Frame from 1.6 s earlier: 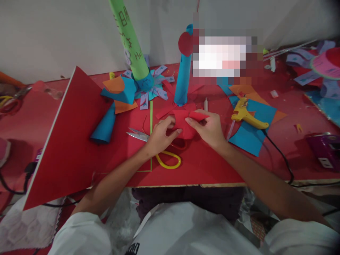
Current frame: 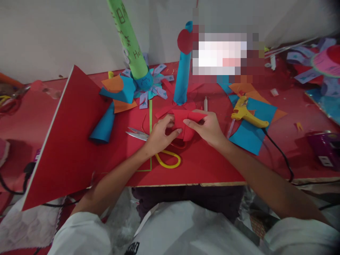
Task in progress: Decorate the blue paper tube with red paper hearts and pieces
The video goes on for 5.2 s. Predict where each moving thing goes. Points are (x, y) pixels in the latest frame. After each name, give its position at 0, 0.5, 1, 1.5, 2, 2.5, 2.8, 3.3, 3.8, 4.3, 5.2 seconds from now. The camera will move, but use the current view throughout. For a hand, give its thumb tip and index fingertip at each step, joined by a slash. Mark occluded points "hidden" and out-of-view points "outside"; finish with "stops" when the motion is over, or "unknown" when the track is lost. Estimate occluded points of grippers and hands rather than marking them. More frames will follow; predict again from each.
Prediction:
red paper sheet with cutout: (184, 120) (197, 114) (211, 112) (205, 117) (205, 118) (196, 123) (197, 112) (237, 103) (195, 124) (196, 129) (188, 138)
scissors with yellow and red handles: (152, 140) (152, 140) (150, 140) (157, 142) (144, 129) (137, 124) stops
left hand: (181, 130)/(176, 126) (161, 108)/(162, 109) (175, 148)/(184, 144) (176, 157)/(184, 153) (152, 153)/(160, 154) (171, 137)/(167, 108) (188, 117)/(194, 97) (238, 128)/(248, 112) (182, 138)/(184, 125) (183, 138)/(190, 130) (177, 148)/(175, 138)
right hand: (182, 120)/(186, 122) (195, 108)/(198, 112) (224, 90)/(222, 99) (211, 96)/(215, 106) (206, 99)/(211, 108) (193, 114)/(194, 113) (208, 103)/(203, 101) (251, 79)/(226, 88) (208, 99)/(207, 106) (202, 112)/(198, 111) (207, 144)/(194, 142)

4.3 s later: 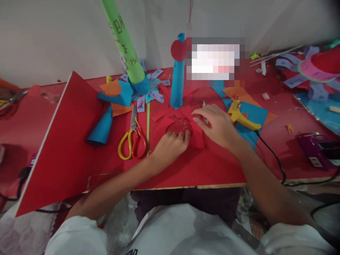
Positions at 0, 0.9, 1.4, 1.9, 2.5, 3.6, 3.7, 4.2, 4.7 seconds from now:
red paper sheet with cutout: (190, 132) (183, 141) (185, 131) (185, 131) (189, 128) (192, 134) (193, 134) (192, 140) (192, 140)
yellow hot glue gun: (238, 115) (238, 115) (238, 115) (235, 113) (244, 111) (264, 107) (266, 107) (271, 111) (299, 105)
left hand: (179, 141)/(185, 133) (173, 151)/(171, 141) (193, 149)/(191, 143) (191, 143)/(191, 141) (185, 139)/(187, 141) (191, 137)/(185, 137) (196, 146)/(189, 135) (218, 111)/(218, 95) (215, 110)/(214, 108)
right hand: (196, 116)/(192, 115) (202, 146)/(189, 145) (226, 125)/(220, 120) (245, 127)/(245, 110) (243, 120)/(250, 112) (252, 113)/(249, 121) (252, 112)/(251, 122) (256, 117)/(247, 121) (283, 111)/(264, 115)

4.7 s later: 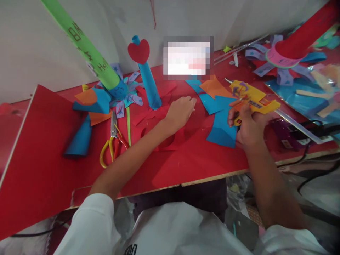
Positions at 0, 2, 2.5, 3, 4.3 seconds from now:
yellow hot glue gun: (254, 97) (212, 120) (187, 140) (184, 139) (185, 147)
left hand: (193, 108)/(192, 106) (162, 137)/(162, 137) (164, 134)/(163, 137) stops
right hand: (244, 104)/(233, 108) (211, 125)/(212, 126) (196, 136)/(202, 139) (197, 134)/(200, 138) (201, 139)/(203, 145)

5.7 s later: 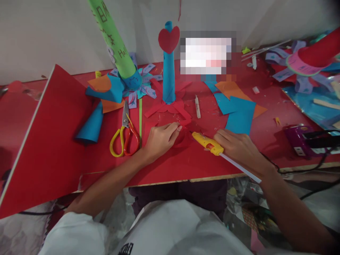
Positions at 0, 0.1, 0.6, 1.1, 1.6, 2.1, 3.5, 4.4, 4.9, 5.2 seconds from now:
red paper sheet with cutout: (183, 135) (183, 135) (184, 135) (183, 135) (184, 135) (185, 136) (180, 136) (183, 132) (185, 133) (181, 121)
yellow hot glue gun: (208, 144) (209, 144) (205, 149) (208, 154) (211, 154) (205, 162) (206, 158) (231, 123) (233, 122) (233, 122)
left hand: (179, 128)/(176, 131) (179, 128)/(176, 131) (180, 129)/(178, 131) (179, 129)/(178, 131) (180, 129)/(177, 131) (180, 129)/(177, 133) (156, 148)/(158, 144) (183, 122)/(178, 118) (189, 125)/(185, 123) (190, 108)/(182, 108)
right hand: (218, 139)/(217, 146) (220, 140)/(218, 147) (212, 146)/(215, 152) (215, 150)/(210, 151) (222, 148)/(222, 156) (212, 156)/(208, 156) (218, 153)/(211, 156) (236, 133)/(233, 123) (223, 80)/(215, 89) (223, 74)/(202, 89)

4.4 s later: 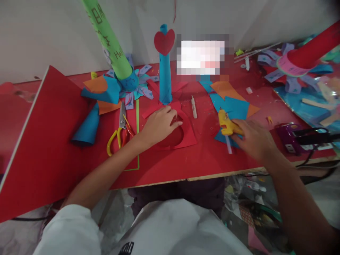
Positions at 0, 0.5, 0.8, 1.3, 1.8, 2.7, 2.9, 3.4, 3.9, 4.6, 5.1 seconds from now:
red paper sheet with cutout: (181, 132) (182, 133) (178, 121) (176, 110) (177, 110) (179, 113) (178, 115) (178, 115) (176, 118) (179, 120) (178, 121)
left hand: (180, 123)/(175, 119) (186, 126)/(182, 124) (187, 109)/(179, 109) (178, 85)/(171, 88) (176, 86)/(169, 93) (181, 101)/(186, 87) (180, 103)/(187, 87) (182, 96)/(184, 78) (177, 104)/(171, 111) (167, 128)/(170, 132) (176, 115)/(174, 109)
right hand: (231, 133)/(228, 122) (217, 82)/(210, 90) (217, 76)/(197, 90) (187, 99)/(191, 107) (192, 95)/(193, 105) (188, 100)/(189, 104) (187, 102)/(189, 104) (194, 98)/(194, 96) (207, 92)/(205, 109) (203, 90)/(203, 108) (189, 106)/(183, 110)

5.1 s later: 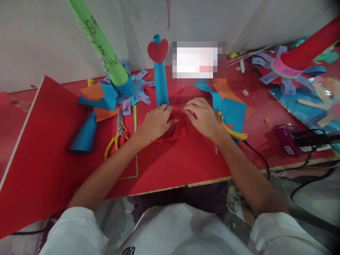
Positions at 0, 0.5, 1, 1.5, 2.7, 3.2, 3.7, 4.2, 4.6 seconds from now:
yellow hot glue gun: (224, 125) (224, 125) (224, 125) (224, 125) (224, 125) (224, 125) (224, 125) (220, 127) (243, 125)
left hand: (174, 120)/(172, 114) (175, 122)/(176, 117) (174, 107)/(176, 103) (179, 134)/(172, 134) (178, 134)/(172, 135) (172, 136)/(166, 137) (165, 145)/(164, 140) (161, 142)/(164, 141) (157, 141)/(163, 139)
right hand: (186, 111)/(181, 115) (185, 110)/(181, 113) (188, 111)/(183, 104) (186, 125)/(184, 128) (186, 134)/(184, 139) (186, 134)/(186, 138) (224, 122)/(218, 119) (232, 137)/(226, 123) (243, 134)/(244, 126)

